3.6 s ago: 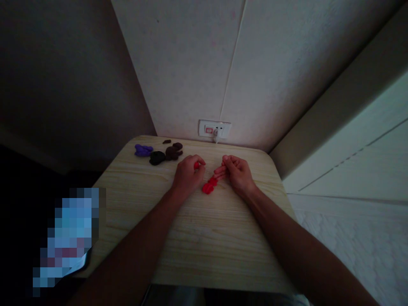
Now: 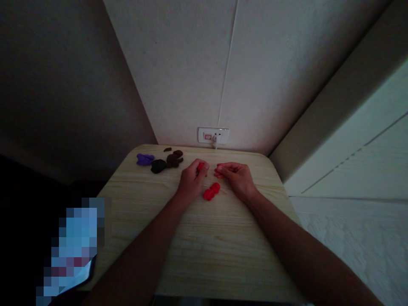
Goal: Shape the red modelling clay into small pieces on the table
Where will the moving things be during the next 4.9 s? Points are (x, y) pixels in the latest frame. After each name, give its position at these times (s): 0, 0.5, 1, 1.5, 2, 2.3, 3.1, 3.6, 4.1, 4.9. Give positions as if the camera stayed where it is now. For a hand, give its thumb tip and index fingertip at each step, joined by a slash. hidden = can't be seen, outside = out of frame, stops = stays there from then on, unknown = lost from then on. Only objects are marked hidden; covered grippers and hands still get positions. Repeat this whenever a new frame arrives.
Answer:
left hand: (208, 164)/(208, 170) (208, 165)/(209, 170) (208, 165)/(209, 170) (209, 165)/(209, 170) (209, 165)/(209, 170) (209, 166)/(210, 170) (207, 165)/(209, 168) (211, 172)/(208, 163) (211, 170)/(207, 166) (205, 171)/(209, 162)

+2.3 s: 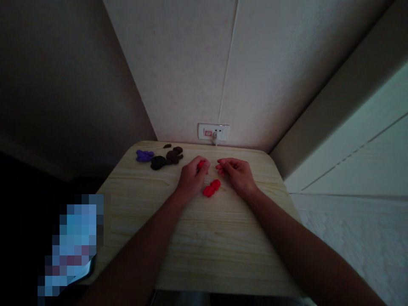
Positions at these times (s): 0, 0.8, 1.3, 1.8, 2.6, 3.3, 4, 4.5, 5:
left hand: (209, 162)/(210, 166) (208, 161)/(209, 164) (212, 168)/(208, 160) (211, 166)/(207, 163) (205, 168)/(209, 158) (206, 160)/(209, 154) (209, 163)/(210, 156) stops
right hand: (220, 161)/(217, 162) (218, 161)/(219, 167) (216, 167)/(216, 161) (217, 162)/(219, 167) (215, 167)/(221, 165) (220, 160)/(218, 160) (219, 160)/(218, 166) (224, 157)/(218, 162) (215, 169)/(217, 164)

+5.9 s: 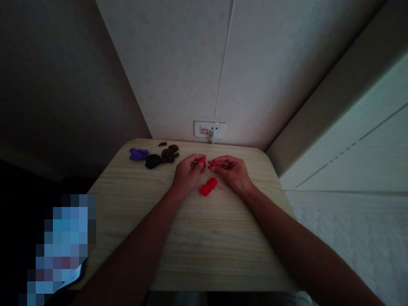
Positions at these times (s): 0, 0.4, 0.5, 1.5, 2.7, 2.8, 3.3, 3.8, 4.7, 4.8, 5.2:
tiny red clay bit: (211, 162) (210, 161) (211, 161) (217, 160) (217, 159) (216, 158) (215, 164) (219, 159) (218, 159) (215, 161) (220, 158)
right hand: (211, 170)/(214, 162) (213, 165)/(213, 161) (214, 163)/(213, 161) (214, 161)/(213, 156) (214, 164)/(215, 159) (214, 164)/(214, 159) (212, 165)/(217, 167) (217, 159)/(215, 155) (216, 158)/(216, 161) (214, 162)/(218, 164) (221, 154)/(218, 159)

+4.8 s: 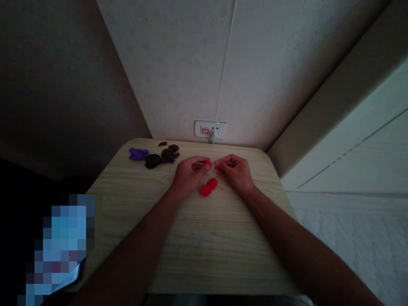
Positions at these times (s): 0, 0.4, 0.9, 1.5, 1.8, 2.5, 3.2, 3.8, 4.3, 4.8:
right hand: (214, 162)/(219, 164) (222, 154)/(219, 159) (221, 156)/(218, 157) (215, 164)/(217, 159) (216, 162)/(217, 158) (213, 164)/(214, 161) (213, 163)/(212, 163) (213, 163)/(213, 163) (212, 165)/(212, 163) (211, 167)/(210, 166)

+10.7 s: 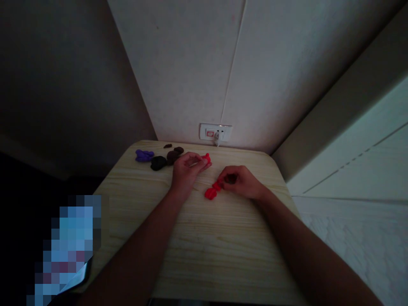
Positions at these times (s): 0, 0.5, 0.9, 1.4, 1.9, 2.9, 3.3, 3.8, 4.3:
red clay figure piece: (207, 159) (208, 160) (211, 160) (212, 162) (213, 163) (214, 163) (213, 161) stops
small red clay lump: (217, 185) (219, 176) (218, 172) (217, 171) (217, 170) (216, 173) (216, 171) stops
left hand: (210, 160)/(201, 162) (212, 162)/(208, 165) (217, 171)/(215, 159) (218, 172)/(216, 160) (221, 172)/(217, 161) (219, 175)/(218, 159) (217, 170)/(215, 156) (217, 168)/(213, 154) (219, 172)/(214, 154)
right hand: (219, 186)/(219, 185) (220, 175)/(219, 175) (218, 174)/(220, 171) (217, 174)/(218, 170) (218, 175)/(216, 173) (217, 178)/(219, 178) (218, 176)/(219, 175) (218, 170)/(220, 172) (216, 170)/(218, 171)

